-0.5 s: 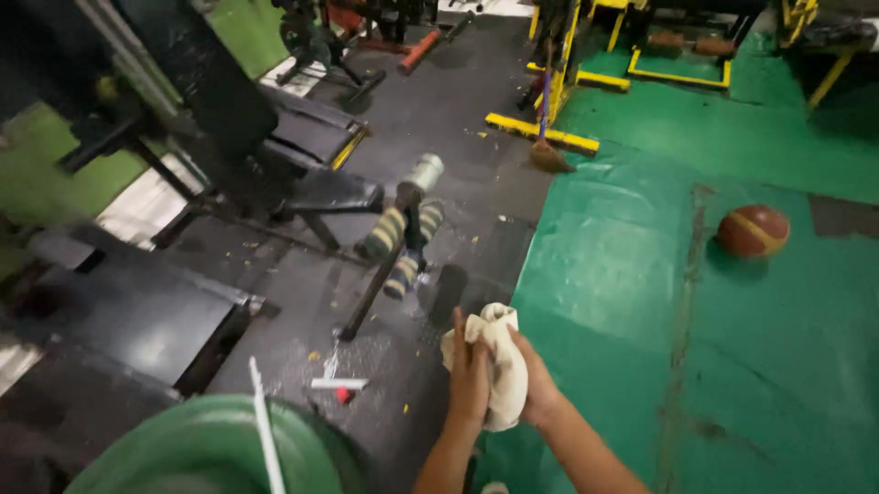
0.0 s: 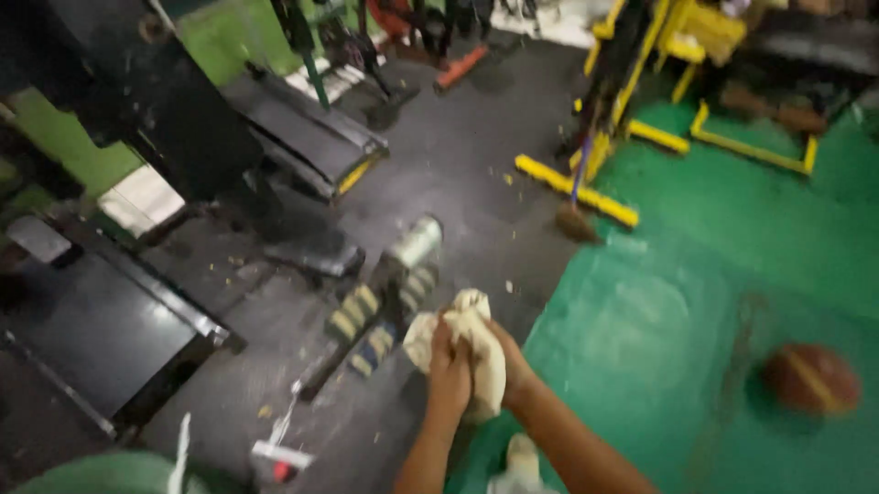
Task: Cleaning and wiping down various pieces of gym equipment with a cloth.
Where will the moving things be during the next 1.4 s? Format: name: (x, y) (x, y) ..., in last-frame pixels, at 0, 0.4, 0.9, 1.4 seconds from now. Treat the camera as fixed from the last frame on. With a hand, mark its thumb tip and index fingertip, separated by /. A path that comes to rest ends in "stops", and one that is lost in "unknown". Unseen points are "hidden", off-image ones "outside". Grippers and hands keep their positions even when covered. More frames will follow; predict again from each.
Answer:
off-white cleaning cloth: (470, 349) (485, 181) (523, 58) (491, 23)
left hand: (463, 339)/(447, 312) (477, 183)/(460, 161) (506, 48)/(498, 40) (484, 11)/(471, 5)
right hand: (484, 314)/(450, 316) (490, 151)/(465, 160) (523, 52)/(507, 59) (485, 15)/(474, 27)

